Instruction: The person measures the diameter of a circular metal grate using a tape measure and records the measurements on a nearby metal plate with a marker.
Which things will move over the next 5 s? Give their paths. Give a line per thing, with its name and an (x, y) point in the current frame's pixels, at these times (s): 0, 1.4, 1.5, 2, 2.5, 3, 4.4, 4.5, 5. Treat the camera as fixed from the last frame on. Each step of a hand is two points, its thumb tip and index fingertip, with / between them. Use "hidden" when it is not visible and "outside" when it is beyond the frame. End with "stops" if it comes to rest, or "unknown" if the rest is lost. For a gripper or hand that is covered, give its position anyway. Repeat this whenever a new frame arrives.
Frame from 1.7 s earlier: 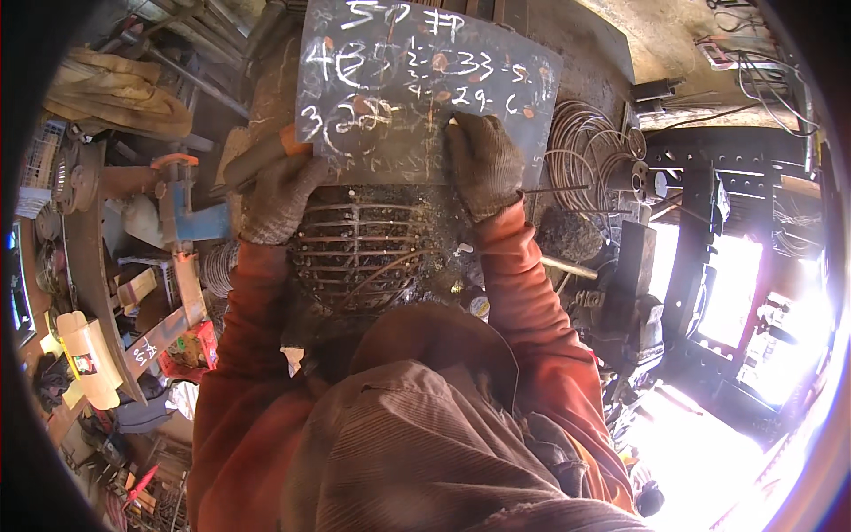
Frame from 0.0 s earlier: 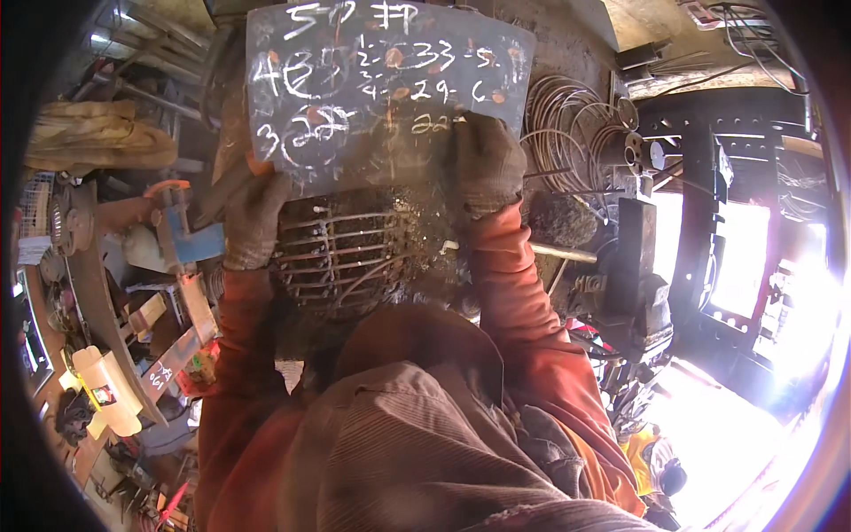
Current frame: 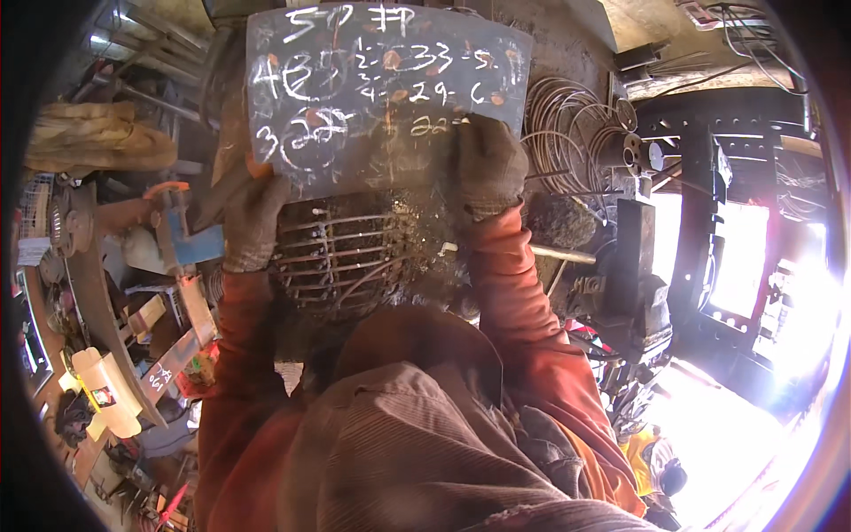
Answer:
dark metal plate with chalk numbers: (388, 98) (387, 89) (388, 89) (387, 5) (597, 424) (593, 453) (587, 455) stops
small piece of chalk: (463, 121) (492, 197) (502, 203) hidden hidden hidden hidden hidden hidden
left hand: (282, 180)/(283, 179) (283, 174)/(278, 157) (292, 174)/(292, 154) (181, 169)/(216, 142) (504, 455)/(516, 457) (539, 466)/(537, 461) (550, 481)/(551, 471) stops
right hand: (466, 127)/(470, 120) (486, 202)/(508, 188) (493, 231)/(512, 211) (485, 366)/(494, 359) (495, 458)/(497, 454) (491, 470)/(495, 465) (591, 477)/(602, 469) (600, 476)/(609, 469) (593, 476)/(601, 471)

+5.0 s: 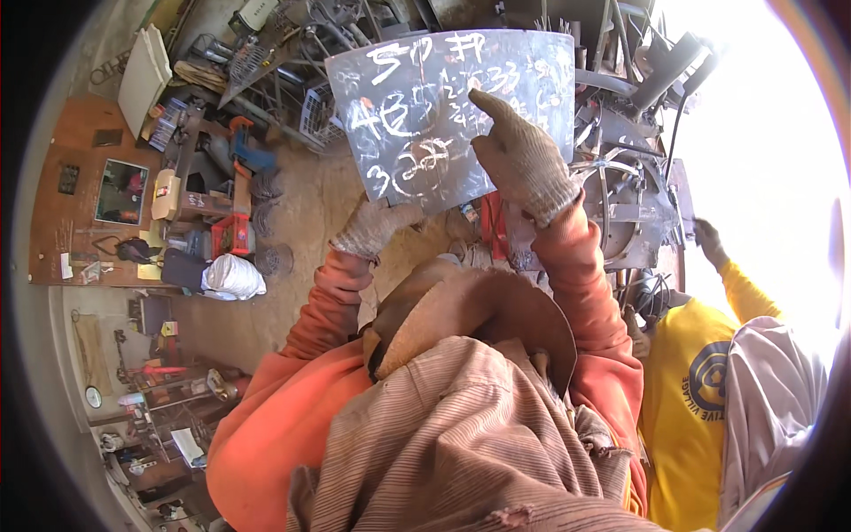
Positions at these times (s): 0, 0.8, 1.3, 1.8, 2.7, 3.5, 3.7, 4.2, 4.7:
dark metal plate with chalk numbers: (452, 113) (455, 109) (447, 104) (442, 110) (459, 114) (456, 117) (460, 122) (451, 130) (453, 132)
left hand: (418, 209)/(422, 186) (410, 204)/(420, 193) (400, 207)/(409, 195) (404, 206)/(409, 204) (404, 204)/(412, 197) (405, 182)/(412, 175) (407, 184)/(413, 176) (404, 192)/(412, 182) (403, 193)/(408, 180)
right hand: (483, 140)/(472, 100) (467, 182)/(464, 134) (545, 109)/(539, 71) (544, 135)/(541, 100) (508, 197)/(513, 172) (499, 232)/(497, 223) (504, 217)/(505, 210) (515, 219)/(513, 206) (502, 203)/(501, 170)

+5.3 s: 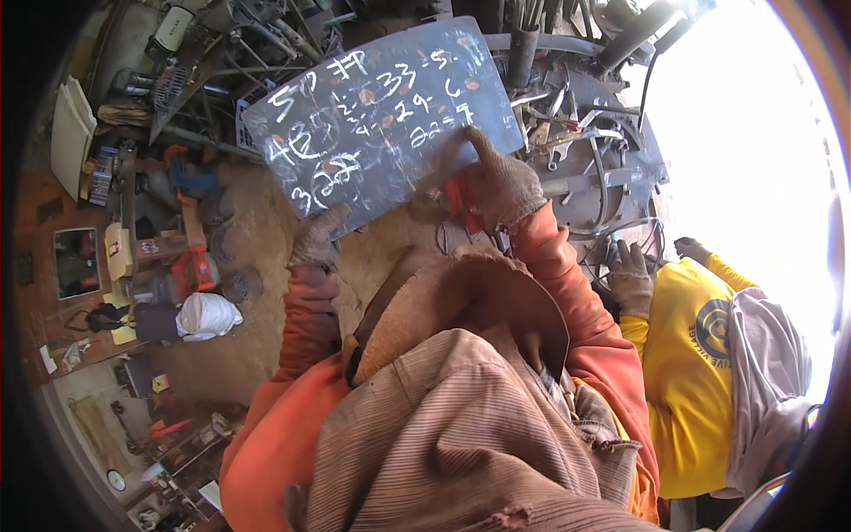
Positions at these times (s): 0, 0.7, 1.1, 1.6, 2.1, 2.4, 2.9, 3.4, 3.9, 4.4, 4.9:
dark metal plate with chalk numbers: (383, 122) (370, 212) (384, 368) (328, 325) (139, 136) (152, 58) (174, 17) (185, 9) stops
left hand: (344, 207)/(347, 186) (385, 246)/(387, 246) (408, 346)/(409, 346) (347, 330)/(350, 329) (142, 183)/(144, 184) (133, 109)/(134, 108) (155, 56)/(159, 57) (166, 38)/(161, 37) (167, 41)/(165, 40) (169, 44)/(174, 48) (166, 43)/(171, 44)
right hand: (466, 186)/(462, 153) (509, 163)/(498, 156) (480, 150)/(471, 148) (335, 152)/(335, 154) (220, 58)/(218, 54) (213, 48)/(209, 39) (217, 38)/(214, 37) outside outside outside outside

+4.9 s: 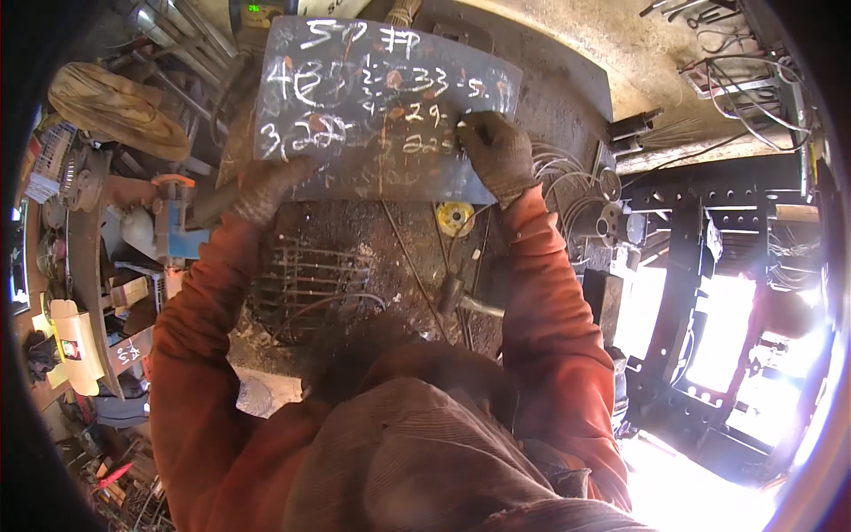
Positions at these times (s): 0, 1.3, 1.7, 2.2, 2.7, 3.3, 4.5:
small piece of chalk: (461, 125) (486, 109) (483, 110) (467, 86) (465, 153) (532, 126) (389, 110)
left hand: (308, 161)/(309, 152) (307, 164)/(305, 148) (309, 163)/(308, 151) (310, 158)/(316, 147) (313, 156)/(316, 149) (330, 153)/(323, 132) (332, 162)/(335, 144)
right hand: (466, 128)/(467, 124) (489, 114)/(492, 97) (485, 114)/(486, 101) (476, 90)/(481, 88) (467, 158)/(468, 147) (528, 131)/(530, 123) (393, 116)/(399, 112)

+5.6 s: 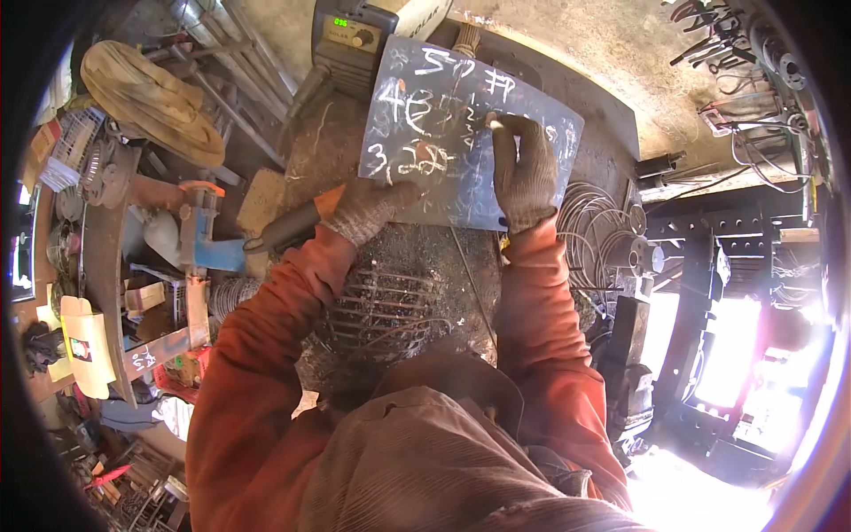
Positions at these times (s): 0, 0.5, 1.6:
right hand: (492, 136)/(497, 125) (499, 117)/(505, 114) (479, 134)/(489, 136)

